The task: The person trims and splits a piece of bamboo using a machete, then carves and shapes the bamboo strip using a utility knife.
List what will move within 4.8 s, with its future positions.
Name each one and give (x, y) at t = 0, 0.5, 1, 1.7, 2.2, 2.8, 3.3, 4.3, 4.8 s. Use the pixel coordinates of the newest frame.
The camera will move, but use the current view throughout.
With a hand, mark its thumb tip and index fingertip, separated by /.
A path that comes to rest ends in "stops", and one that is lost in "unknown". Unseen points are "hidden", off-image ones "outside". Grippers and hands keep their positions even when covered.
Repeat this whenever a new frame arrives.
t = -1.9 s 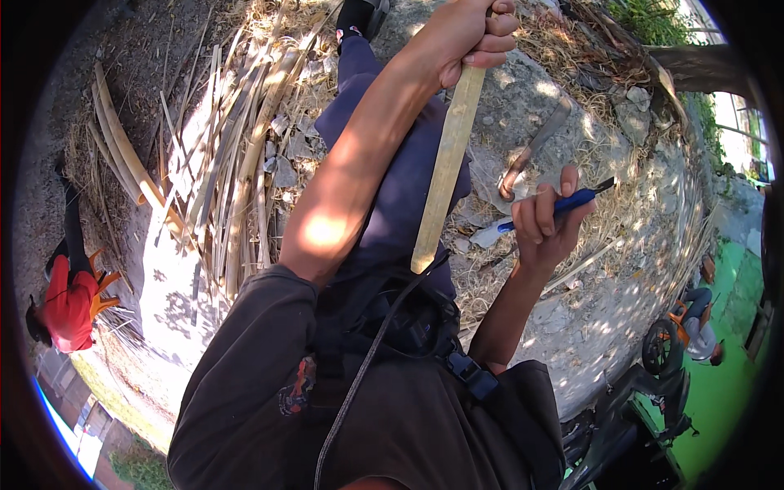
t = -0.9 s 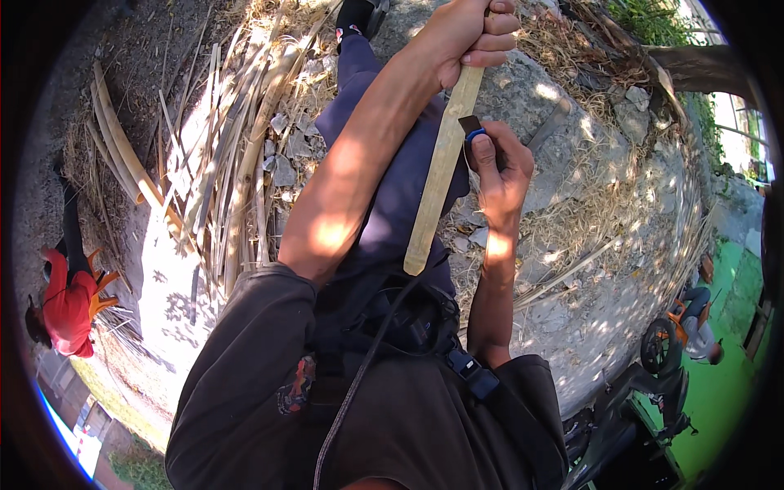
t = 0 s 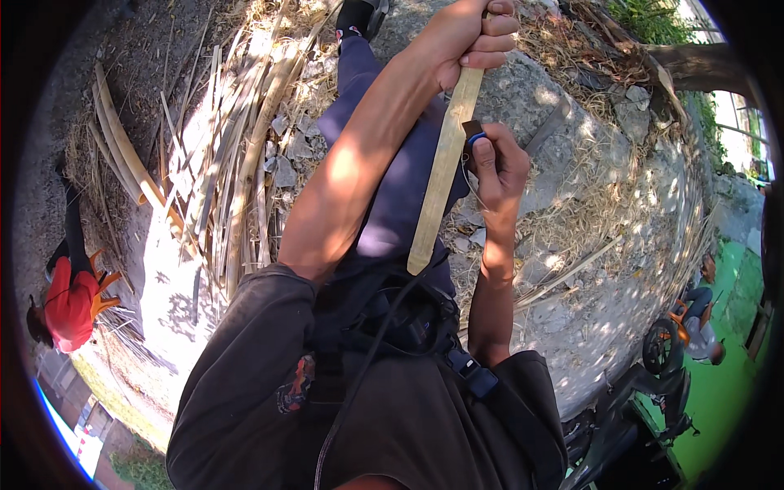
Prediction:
flat bamboo strip: (452, 132) (445, 135) (441, 140) (446, 143) (449, 142) (448, 142) (449, 141) (441, 153) (442, 149)
blue utility knife: (478, 143) (473, 142) (471, 146) (474, 152) (490, 149) (471, 170) (499, 214) (452, 265) (446, 264)
left hand: outside/(496, 11) outside/(485, 10) outside/(488, 13) outside/(499, 22) outside/(501, 16) outside/(498, 16) outside/(499, 13) outside/(473, 7) outside/(476, 8)
right hand: (477, 134)/(470, 139) (470, 137)/(470, 134) (465, 142)/(464, 142) (465, 155)/(467, 151) (481, 150)/(481, 151) (463, 167)/(467, 166) (499, 210)/(492, 210) (440, 276)/(436, 255) (434, 275)/(433, 251)

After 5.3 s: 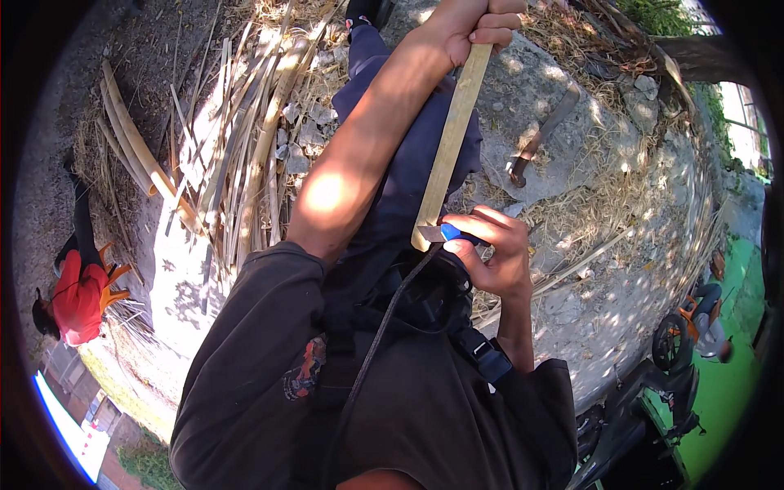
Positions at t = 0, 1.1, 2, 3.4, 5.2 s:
flat bamboo strip: (457, 122) (464, 117) (467, 112) (472, 103) (472, 111)
blue utility knife: (456, 234) (468, 212) (493, 155) (497, 122) (485, 165)
left hand: outside outside outside outside/(502, 0) outside/(516, 6)
right hand: (447, 245)/(450, 222) (454, 219)/(460, 197) (476, 156)/(488, 139) (497, 109)/(488, 116) (479, 159)/(481, 161)

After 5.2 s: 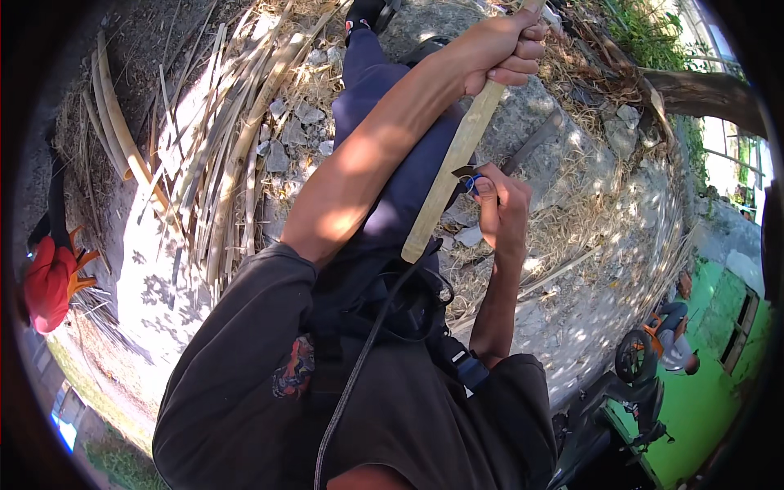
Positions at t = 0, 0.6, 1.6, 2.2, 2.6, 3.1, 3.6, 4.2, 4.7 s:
flat bamboo strip: (469, 132) (465, 134) (607, 110) (676, 183) (593, 115) (491, 63) (513, 63) outside (308, 259)
blue utility knife: (474, 185) (496, 180) (544, 232) (590, 291) (558, 269) (528, 276) (545, 312) (555, 324) (597, 283)
right hand: (470, 178)/(470, 180) (504, 172)/(494, 172) (505, 230)/(497, 190) (579, 269)/(576, 252) (528, 246)/(527, 219) (486, 281)/(468, 238) (472, 317)/(498, 274) (486, 327)/(520, 295) (531, 309)/(543, 274)

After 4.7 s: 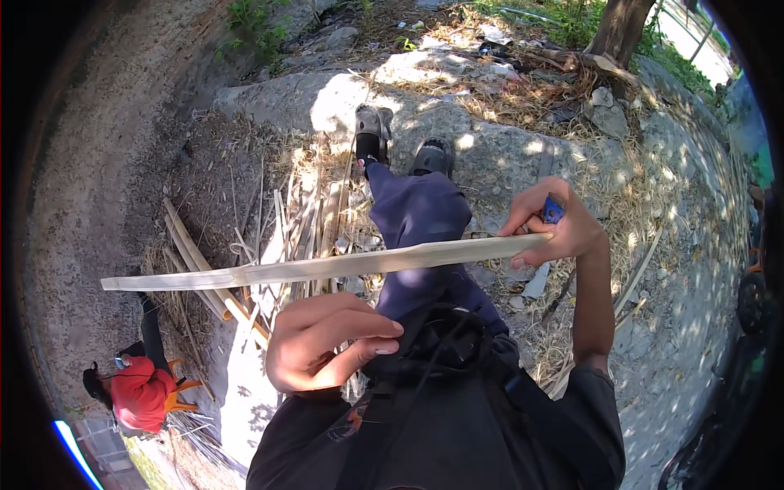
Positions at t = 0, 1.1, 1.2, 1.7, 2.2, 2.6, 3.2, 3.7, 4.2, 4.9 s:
flat bamboo strip: (343, 265) (386, 275) (385, 278) (399, 274) (434, 265) (440, 265) (399, 264) (419, 294) (443, 315) (443, 316)
blue utility knife: (552, 212) (571, 205) (571, 207) (588, 215) (556, 214) (544, 207) (529, 223) (514, 290) (507, 287) (503, 284)
left hand: (393, 343)/(391, 316) (417, 282)/(401, 240) (417, 283)/(402, 241) (421, 286)/(405, 261) (452, 286)/(444, 255) (483, 252)/(479, 261) (434, 221)/(434, 249) (423, 279)/(439, 298) (459, 316)/(462, 312) (461, 315)/(459, 297)
right hand: (516, 264)/(502, 231) (554, 193)/(535, 193) (555, 194)/(537, 194) (573, 202)/(554, 203) (525, 208)/(515, 213) (523, 192)/(504, 200) (541, 208)/(521, 218) (515, 289)/(508, 275) (493, 286)/(493, 285) (488, 279)/(489, 277)

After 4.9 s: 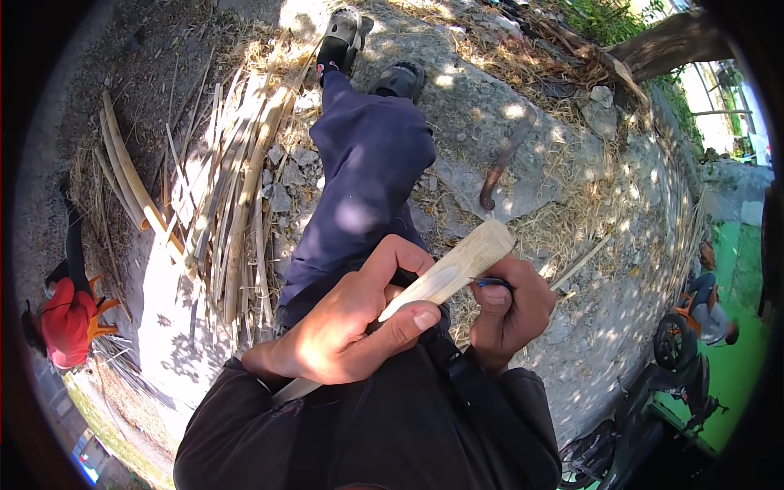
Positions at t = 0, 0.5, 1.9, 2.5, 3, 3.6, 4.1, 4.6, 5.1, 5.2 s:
flat bamboo strip: (404, 304) (412, 305) (409, 299) (416, 311) (420, 315) (419, 317) (408, 310) (412, 311) (415, 309) (418, 308)
left hand: (431, 313)/(427, 280) (435, 321)/(429, 291) (433, 316)/(429, 275) (420, 274)/(415, 286) (426, 282)/(418, 293) (421, 283)/(419, 283) (407, 266)/(412, 267) (418, 268)/(415, 261) (415, 272)/(404, 265) (417, 273)/(406, 267)
right hand: (477, 274)/(474, 267) (479, 275)/(475, 269) (479, 270)/(481, 263) (473, 270)/(484, 266) (492, 272)/(487, 267) (483, 272)/(484, 268) (478, 267)/(477, 260) (480, 270)/(477, 265) (489, 266)/(483, 258) (487, 267)/(484, 260)

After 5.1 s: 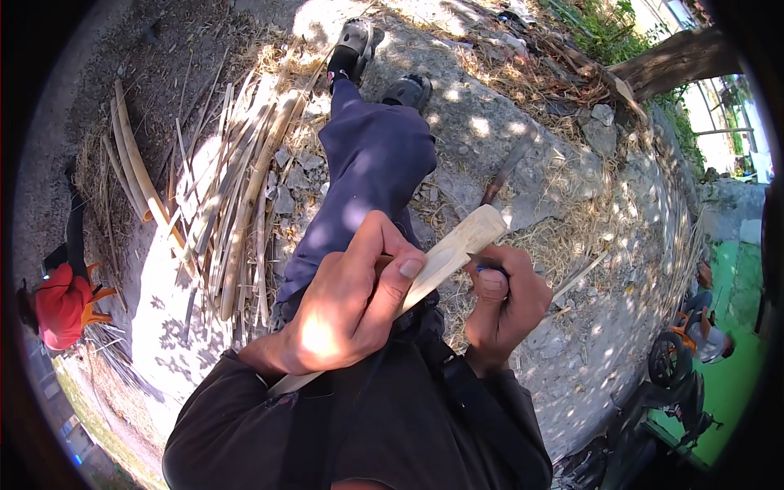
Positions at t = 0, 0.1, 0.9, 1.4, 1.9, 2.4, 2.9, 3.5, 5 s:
flat bamboo strip: (410, 296) (414, 296) (416, 299) (419, 300) (419, 299) (406, 303) (408, 306) (410, 307) (423, 316)
blue utility knife: (489, 266) (489, 266) (487, 268) (488, 269) (494, 266) (492, 275) (490, 278) (483, 281) (503, 283)
left hand: (412, 260)/(402, 256) (414, 262)/(404, 258) (422, 267)/(412, 265) (427, 266)/(417, 263) (424, 264)/(417, 262) (419, 256)/(420, 265) (420, 259)/(422, 272) (421, 263)/(421, 273) (435, 273)/(427, 284)
right hand: (482, 258)/(476, 253) (479, 259)/(478, 254) (476, 262)/(475, 258) (484, 266)/(471, 266) (480, 261)/(479, 254) (475, 272)/(473, 251) (475, 275)/(473, 254) (467, 280)/(465, 257) (498, 281)/(484, 273)

